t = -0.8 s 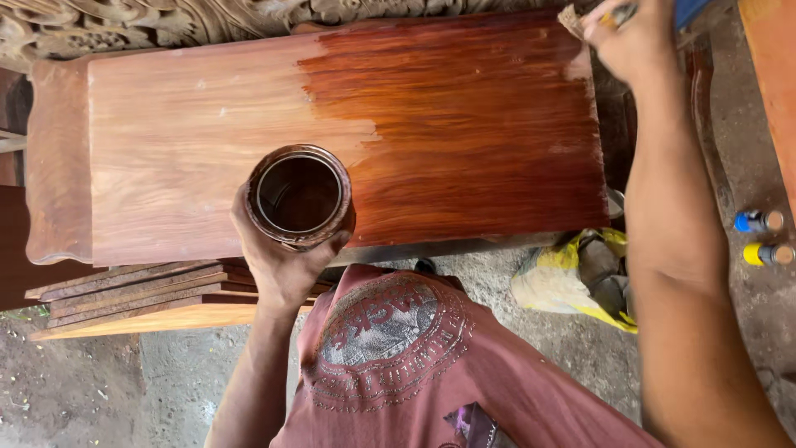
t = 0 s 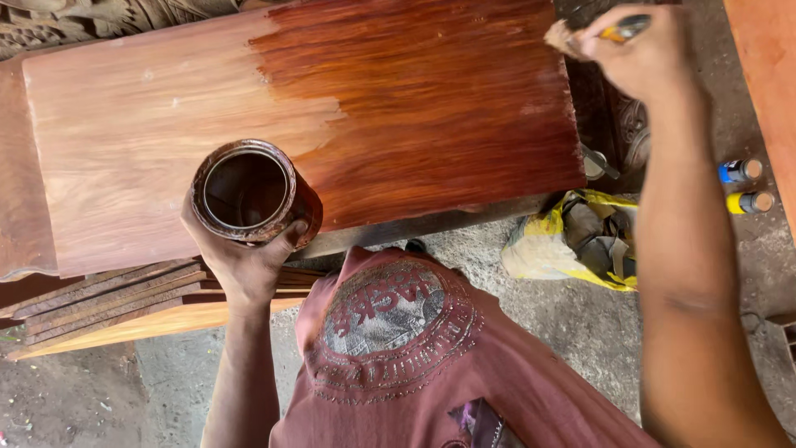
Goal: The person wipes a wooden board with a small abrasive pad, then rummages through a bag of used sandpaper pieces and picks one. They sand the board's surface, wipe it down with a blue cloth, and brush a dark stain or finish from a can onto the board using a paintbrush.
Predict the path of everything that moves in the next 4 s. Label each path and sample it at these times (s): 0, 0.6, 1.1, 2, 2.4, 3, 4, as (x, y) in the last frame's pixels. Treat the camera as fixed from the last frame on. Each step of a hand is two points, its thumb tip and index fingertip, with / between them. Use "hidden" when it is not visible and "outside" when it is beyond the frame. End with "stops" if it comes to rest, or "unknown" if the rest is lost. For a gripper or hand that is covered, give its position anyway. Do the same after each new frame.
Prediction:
open metal can of dark stain: (252, 193) (261, 189) (269, 192) (185, 193) (173, 190) (142, 182) (74, 225)
paintbrush with yellow handle: (597, 35) (521, 111) (604, 163) (292, 124) (140, 194) (282, 122) hidden
left hand: (305, 228)/(206, 184) (313, 222)/(216, 177) (319, 227)/(223, 183) (232, 229)/(135, 176) (212, 228)/(108, 173) (186, 220)/(84, 170) (127, 248)/(26, 222)
right hand: (588, 60)/(584, 55) (513, 106)/(517, 121) (609, 158)/(608, 161) (272, 131)/(276, 118) (139, 208)/(125, 190) (278, 112)/(279, 108) (158, 84)/(164, 81)

